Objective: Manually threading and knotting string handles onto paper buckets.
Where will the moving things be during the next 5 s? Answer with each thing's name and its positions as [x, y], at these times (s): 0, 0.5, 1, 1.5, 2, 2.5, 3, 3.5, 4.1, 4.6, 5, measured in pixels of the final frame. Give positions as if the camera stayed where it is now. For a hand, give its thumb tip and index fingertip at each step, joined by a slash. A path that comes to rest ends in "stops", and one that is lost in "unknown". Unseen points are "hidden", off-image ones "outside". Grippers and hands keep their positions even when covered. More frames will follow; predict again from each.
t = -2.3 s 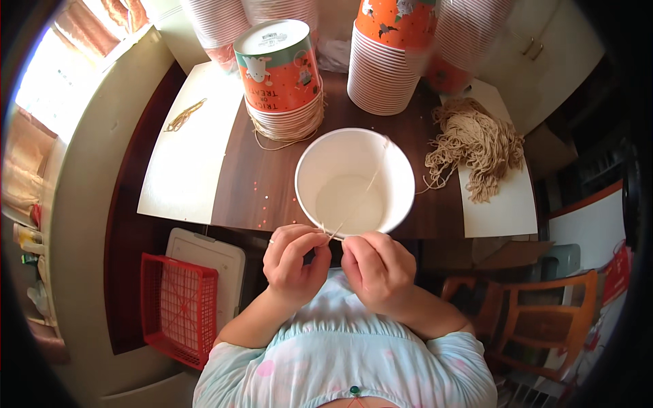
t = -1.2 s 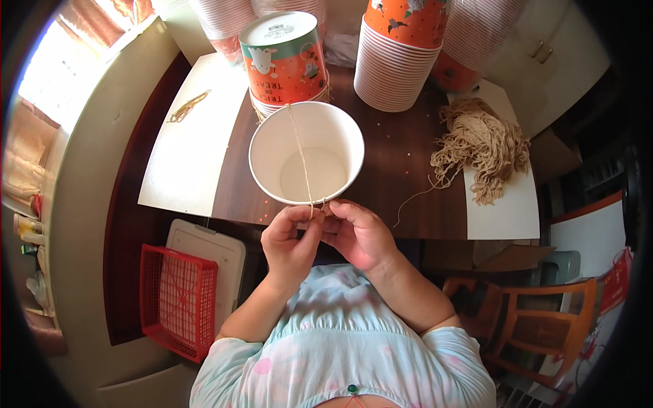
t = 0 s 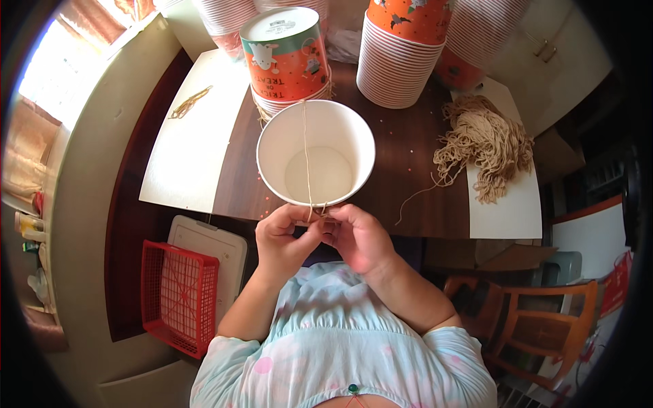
orange Halloween paper bucket: [315, 154] [320, 151] [322, 147] [324, 144] [324, 147] [322, 152] [344, 168] [257, 6] [288, 48] stops
orange Halloween paper bucket: [410, 17] [410, 17] [410, 17] [410, 17] [410, 17] [410, 17] [410, 17] [410, 17] outside outside hidden
beige string handle: [307, 161] [308, 157] [319, 152] [307, 152] [323, 151] [312, 148] [339, 141] hidden hidden hidden hidden
left hand: [316, 223]/[315, 216] [317, 217]/[313, 209] [323, 205]/[322, 196] [315, 205]/[315, 200] [322, 210]/[318, 211] [279, 204]/[284, 201] [253, 166]/[278, 156] [258, 55]/[212, 15] [293, 92]/[246, 74] [340, 137]/[322, 100] [373, 113]/[359, 73]
right hand: [334, 210]/[320, 207] [345, 204]/[333, 202] [346, 202]/[335, 199] [341, 200]/[333, 201] [318, 214]/[325, 205] [330, 216]/[327, 186] [387, 125]/[392, 126] [296, 20]/outside [415, 6]/outside outside unknown

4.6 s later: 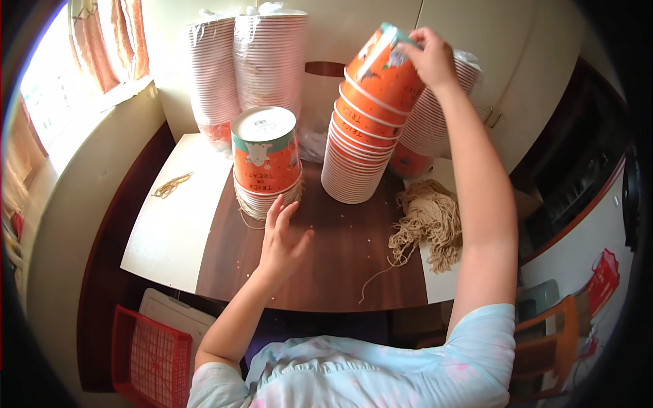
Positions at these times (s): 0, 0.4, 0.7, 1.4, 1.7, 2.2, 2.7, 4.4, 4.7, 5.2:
orange Halloween paper bucket: [388, 67] [463, 49] [427, 48] [306, 239] [304, 246] [304, 247] [304, 247] [302, 278] stops
beige string handle: [375, 274] [375, 274] [375, 274] [375, 274] [391, 266] [378, 281] [383, 287] [365, 225] stops
left hand: [309, 233]/[294, 202] [336, 217]/[326, 184] [391, 165]/[385, 116] [305, 268]/[311, 259] [301, 291]/[312, 281] [336, 326]/[334, 315] [332, 329]/[332, 328] [283, 236]/[284, 230] [290, 234]/[284, 232] [292, 235]/[285, 234]
right hand: [398, 44]/[410, 37] [485, 72]/[504, 78] [450, 62]/[471, 64] [378, 265]/[383, 250] [364, 299]/[362, 293] [344, 323]/[347, 318] [347, 329]/[343, 323] [333, 250]/[333, 248] stops

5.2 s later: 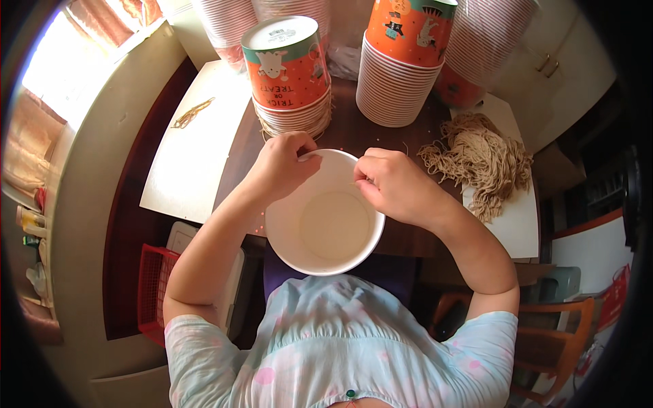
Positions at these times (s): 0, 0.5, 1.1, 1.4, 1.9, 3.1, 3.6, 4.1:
orange Halloween paper bucket: [324, 212] [352, 211] [361, 209] [362, 210] [368, 206] [343, 161] [336, 157] [336, 152]
beige string handle: [405, 149] [364, 170] [399, 179] [399, 179] [396, 169] [339, 201] [320, 231] [321, 209]
left hand: [314, 157]/[306, 156] [312, 175]/[323, 162] [299, 178]/[311, 175] [302, 180]/[313, 177] [308, 190]/[316, 185] [312, 211]/[319, 206] [313, 222]/[324, 209] [321, 221]/[320, 211]
right hand: [363, 182]/[363, 178] [370, 169]/[371, 165] [328, 185]/[333, 190] [327, 180]/[328, 184] [323, 184]/[324, 187] [367, 216]/[365, 206] [316, 277]/[307, 266] [332, 209]/[324, 203]

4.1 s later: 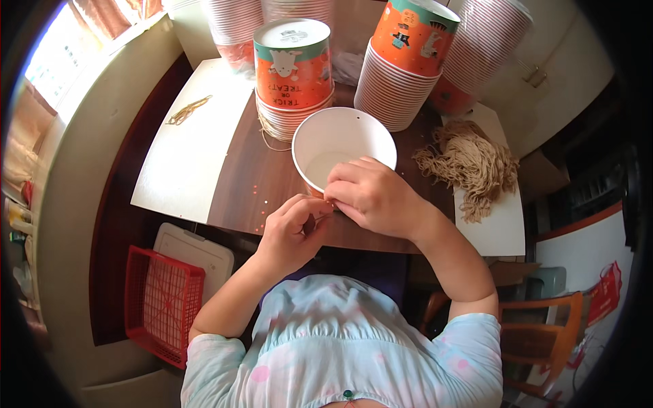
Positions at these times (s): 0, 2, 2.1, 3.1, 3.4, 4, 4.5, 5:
orange Halloween paper bucket: [344, 152] [318, 154] [318, 154] [311, 156] [308, 159] [319, 160] [347, 179] [348, 179]
beige string handle: [329, 207] [313, 204] [313, 204] [316, 211] [310, 211] [333, 235] [344, 208] [337, 167]
left hand: [327, 219]/[328, 208] [313, 215]/[309, 207] [313, 216]/[309, 207] [303, 227]/[302, 226] [317, 238]/[314, 237] [297, 272]/[303, 265] [293, 175]/[289, 186] [314, 177]/[318, 189]
right hand: [338, 207]/[332, 201] [325, 206]/[309, 199] [325, 205]/[309, 199] [335, 200]/[339, 195] [316, 227]/[314, 219] [359, 207]/[358, 204] [397, 213]/[392, 148] [357, 159]/[354, 162]

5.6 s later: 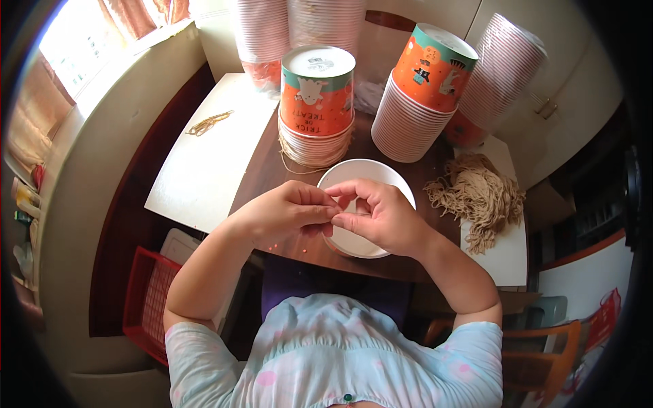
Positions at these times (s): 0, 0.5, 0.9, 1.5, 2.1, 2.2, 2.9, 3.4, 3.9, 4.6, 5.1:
orange Halloween paper bucket: [365, 208] [365, 208] [362, 209] [369, 214] [371, 217] [371, 217] [364, 195] [355, 202] [357, 199] [356, 204] [345, 195]
beige string handle: [341, 212] [365, 233] [368, 227] [367, 230] [369, 232] [370, 232] [390, 194] [363, 234] [380, 177] [360, 215] [348, 202]
left hand: [338, 206]/[338, 219] [336, 204]/[331, 213] [309, 179]/[312, 177] [321, 186]/[329, 185] [322, 190]/[330, 189] [323, 191]/[331, 190] [304, 216]/[308, 219] [313, 229]/[316, 234] [335, 247]/[339, 240] [318, 250]/[317, 245] [327, 254]/[328, 248]
right hand: [335, 221]/[328, 195] [346, 211]/[343, 206] [340, 187]/[341, 189] [338, 187]/[341, 191] [337, 191]/[338, 195] [336, 192]/[338, 197] [348, 257]/[355, 214] [360, 249]/[368, 239] [342, 247]/[345, 236] [344, 252]/[346, 247] [347, 254]/[350, 248]

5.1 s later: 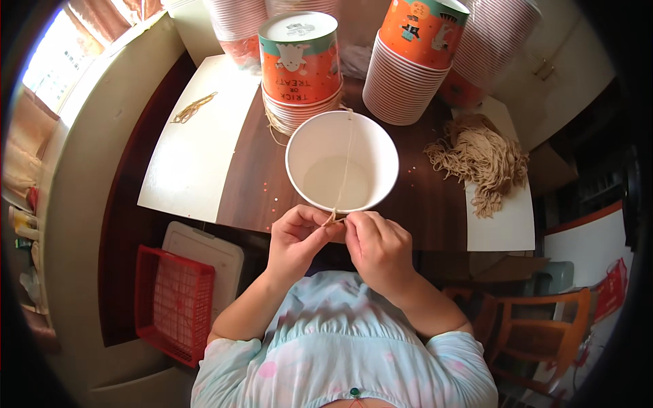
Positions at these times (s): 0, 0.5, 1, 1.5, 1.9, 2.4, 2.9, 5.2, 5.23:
orange Halloween paper bucket: [342, 162] [308, 152] [323, 153] [320, 158] [316, 159] [297, 161] [306, 161] [302, 150] [300, 152]
beige string handle: [346, 169] [302, 156] [330, 159] [308, 164] [307, 168] [302, 170] [300, 167] [302, 159] [300, 160]
left hand: [328, 228]/[329, 222] [303, 219]/[299, 215] [296, 220]/[293, 215] [303, 218]/[296, 216] [307, 219]/[302, 218] [306, 222]/[300, 221] [304, 223]/[301, 220] [298, 224]/[300, 219] [298, 224]/[299, 219]
right hand: [349, 226]/[352, 219] [317, 221]/[302, 210] [320, 211]/[310, 205] [321, 218]/[314, 213] [323, 219]/[323, 213] [319, 216]/[308, 211] [323, 214]/[310, 211] [315, 213]/[315, 205] [316, 212]/[315, 205]

